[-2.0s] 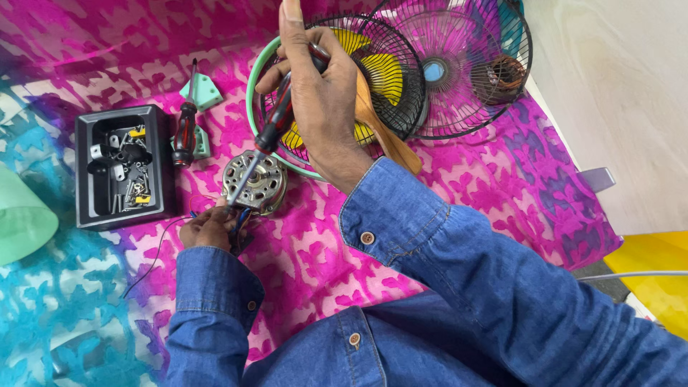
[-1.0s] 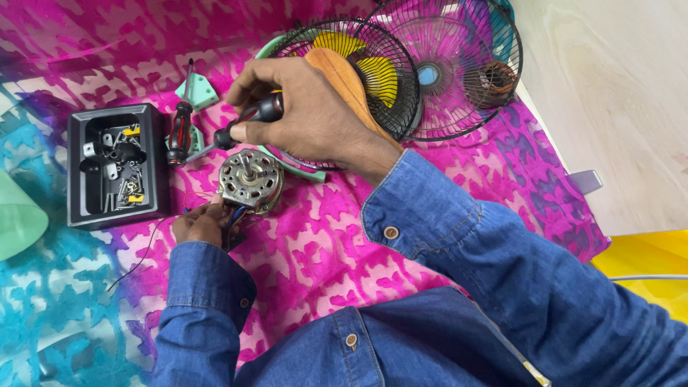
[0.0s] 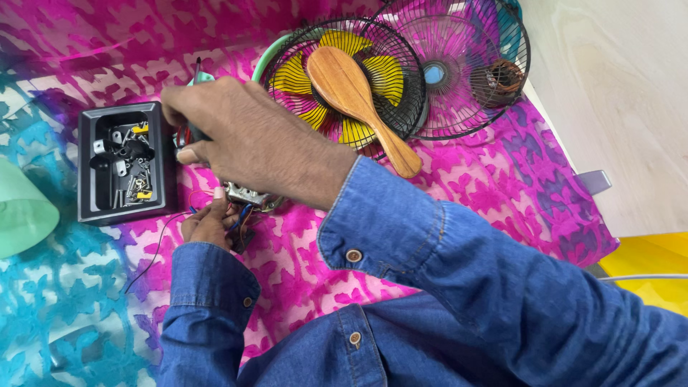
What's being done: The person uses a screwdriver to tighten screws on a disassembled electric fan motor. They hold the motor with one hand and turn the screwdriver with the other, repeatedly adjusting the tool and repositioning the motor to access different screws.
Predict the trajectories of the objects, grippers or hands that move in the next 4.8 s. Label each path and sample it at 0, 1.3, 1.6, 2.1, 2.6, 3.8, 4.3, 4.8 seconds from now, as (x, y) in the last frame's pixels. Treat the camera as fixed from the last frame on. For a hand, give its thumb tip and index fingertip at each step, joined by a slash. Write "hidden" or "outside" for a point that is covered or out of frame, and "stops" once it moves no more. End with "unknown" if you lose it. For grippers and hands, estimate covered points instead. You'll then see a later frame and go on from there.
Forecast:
large black and red screwdriver: (198, 134) (228, 140) (228, 134) (209, 143) (217, 147) stops
left hand: (221, 193)/(230, 203) (229, 203)/(233, 203) (222, 207)/(226, 205) (224, 210)/(224, 207) (225, 207)/(229, 209) (219, 205)/(226, 204) (223, 196)/(227, 205) (222, 194)/(226, 204)
right hand: (177, 162)/(180, 125) (203, 160)/(211, 125) (186, 131)/(200, 89) (163, 124)/(172, 87) (175, 126)/(184, 87) (177, 144)/(183, 106) (185, 139)/(193, 101) (181, 146)/(190, 109)

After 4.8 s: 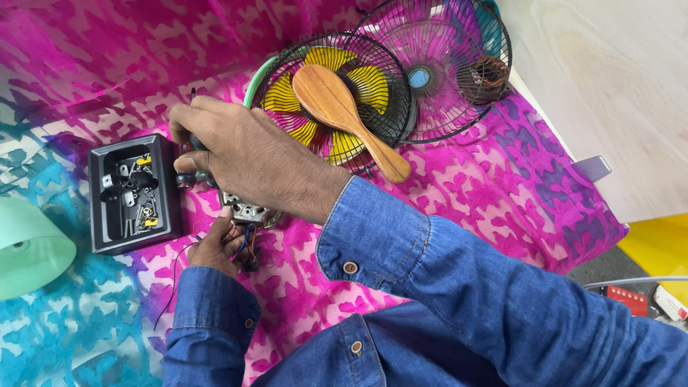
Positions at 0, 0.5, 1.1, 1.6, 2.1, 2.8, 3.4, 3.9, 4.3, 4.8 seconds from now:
large black and red screwdriver: (206, 170) (211, 163) (234, 133) hidden hidden (350, 177) (301, 199) (316, 217) (283, 209) (216, 191)
metal fan motor with wires: (251, 204) (255, 202) (257, 199) (250, 208) (251, 213) (260, 203) (272, 191) (272, 195) (275, 192) (272, 209)
left hand: (225, 214)/(230, 223) (226, 214)/(231, 226) (226, 213)/(234, 221) (218, 220)/(224, 229) (221, 223)/(231, 231) (230, 216)/(236, 220) (230, 224)/(240, 222) (233, 227)/(243, 221) (240, 225)/(248, 219) (236, 221)/(244, 218)
right hand: (174, 171)/(181, 137) (171, 154)/(178, 119) (218, 95)/(229, 73) (214, 190)/(223, 144) (235, 200)/(236, 186) (249, 184)/(239, 171) (239, 227)/(236, 213) (253, 245)/(247, 226) (249, 240)/(238, 214) (159, 182)/(123, 121)

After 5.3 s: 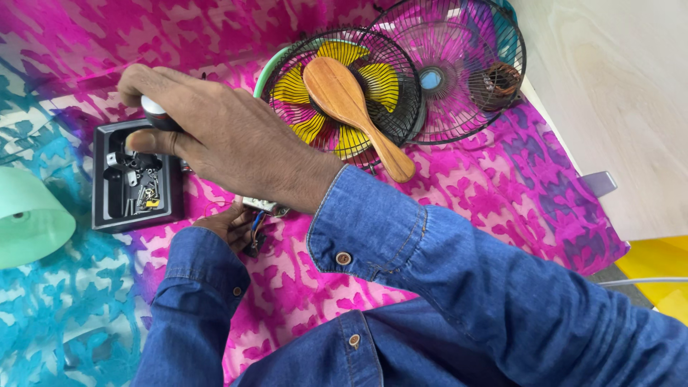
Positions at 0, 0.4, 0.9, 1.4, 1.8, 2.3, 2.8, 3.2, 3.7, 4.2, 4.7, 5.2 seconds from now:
large black and red screwdriver: (177, 131) (185, 141) (204, 139) (288, 81) (274, 161) (233, 145) (290, 115) (282, 128) (286, 146) (280, 146) (272, 142) (261, 144)
metal fan motor with wires: (264, 199) (263, 199) (265, 195) (274, 181) (264, 177) (239, 171) (248, 158) (253, 165) stops
left hand: (243, 213)/(252, 212) (244, 212)/(253, 212) (243, 211)/(253, 213) (240, 195)/(246, 205) (233, 190)/(234, 206) (210, 178)/(210, 182) (214, 163)/(200, 171) (221, 165)/(217, 169) (218, 163)/(217, 167) (223, 166)/(216, 172) (220, 163)/(219, 166) (222, 167)/(220, 166)
right hand: (119, 153)/(128, 102) (147, 161)/(155, 125) (164, 154)/(175, 117) (244, 53)/(250, 38) (252, 181)/(257, 156) (228, 158)/(234, 147) (257, 112)/(266, 99) (280, 38)/(282, 57) (306, 139)/(318, 130) (290, 140)/(300, 130) (283, 142)/(294, 129) (278, 159)/(275, 131)

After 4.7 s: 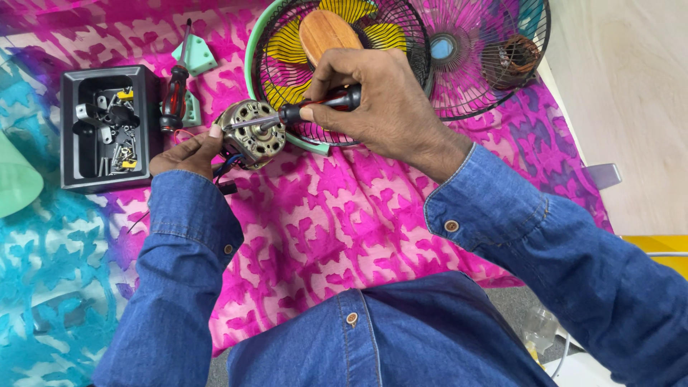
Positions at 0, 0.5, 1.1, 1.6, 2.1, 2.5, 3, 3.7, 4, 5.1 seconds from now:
large black and red screwdriver: (296, 112) (288, 113) (321, 138) (351, 145) (357, 154) (363, 157) (372, 161) (352, 139) (326, 123) (323, 141)
metal fan motor with wires: (252, 133) (253, 135) (264, 139) (276, 140) (277, 150) (282, 151) (289, 148) (275, 147) (250, 137) (245, 140)
left hand: (218, 130)/(216, 133) (219, 134)/(215, 132) (238, 130)/(229, 128) (245, 133)/(241, 134) (243, 144)/(242, 138) (252, 143)/(246, 142) (271, 143)/(258, 140) (261, 148)/(244, 148) (229, 136)/(218, 138) (213, 135)/(211, 129)
right hand: (308, 112)/(321, 98) (304, 132)/(306, 100) (346, 148)/(351, 129) (377, 164)/(375, 138) (383, 168)/(381, 147) (394, 180)/(385, 149) (391, 177)/(384, 151) (377, 136)/(371, 130) (346, 118)/(340, 114) (348, 142)/(341, 138)

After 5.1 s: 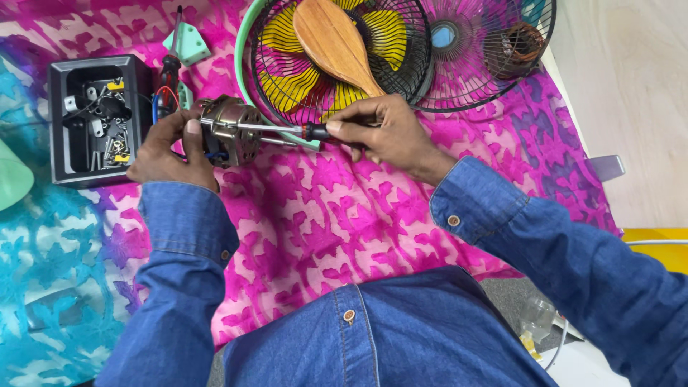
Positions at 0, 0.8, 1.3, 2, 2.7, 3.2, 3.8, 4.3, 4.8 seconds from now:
large black and red screwdriver: (308, 131) (299, 171) (295, 134) (288, 102) (295, 106) (293, 125) (298, 130) stops
metal fan motor with wires: (229, 131) (224, 147) (216, 112) (215, 102) (214, 102) (218, 106) (222, 106) stops
left hand: (195, 126)/(193, 119) (187, 157)/(184, 154) (191, 128)/(193, 127) (230, 107)/(177, 96) (232, 112)/(188, 87) (234, 115)/(190, 90) (237, 124)/(194, 96) (244, 124)/(194, 97) (244, 124)/(195, 97)
right hand: (335, 132)/(328, 128) (319, 190)/(319, 166) (311, 153)/(311, 129) (308, 122)/(304, 93) (316, 114)/(317, 98) (315, 137)/(310, 125) (323, 154)/(310, 126) (320, 147)/(313, 123) (328, 141)/(331, 125)

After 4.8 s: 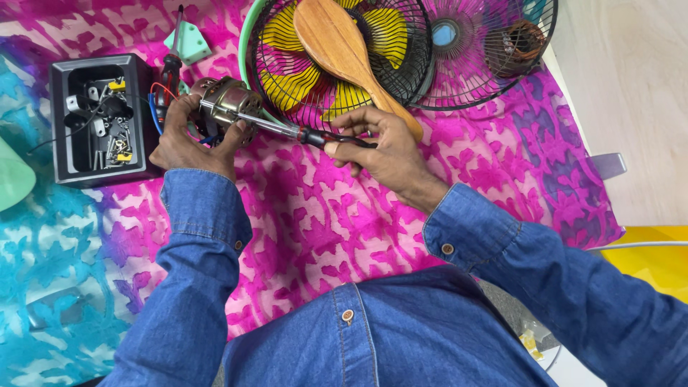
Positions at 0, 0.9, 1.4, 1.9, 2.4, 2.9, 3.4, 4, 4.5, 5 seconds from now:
large black and red screwdriver: (304, 134) (301, 117) (295, 113) (293, 96) (295, 85) (291, 88) (289, 83) (290, 84) (291, 87) (296, 91)
left hand: (247, 128)/(199, 101) (242, 119)/(195, 98) stops
right hand: (331, 145)/(334, 129) (359, 109)/(359, 110) (351, 97)/(351, 105) (338, 78)/(342, 80) (349, 71)/(350, 50) (355, 72)/(351, 62) (353, 54)/(357, 59) (358, 63)/(362, 73) (361, 76)/(360, 62) (355, 66)/(363, 61)

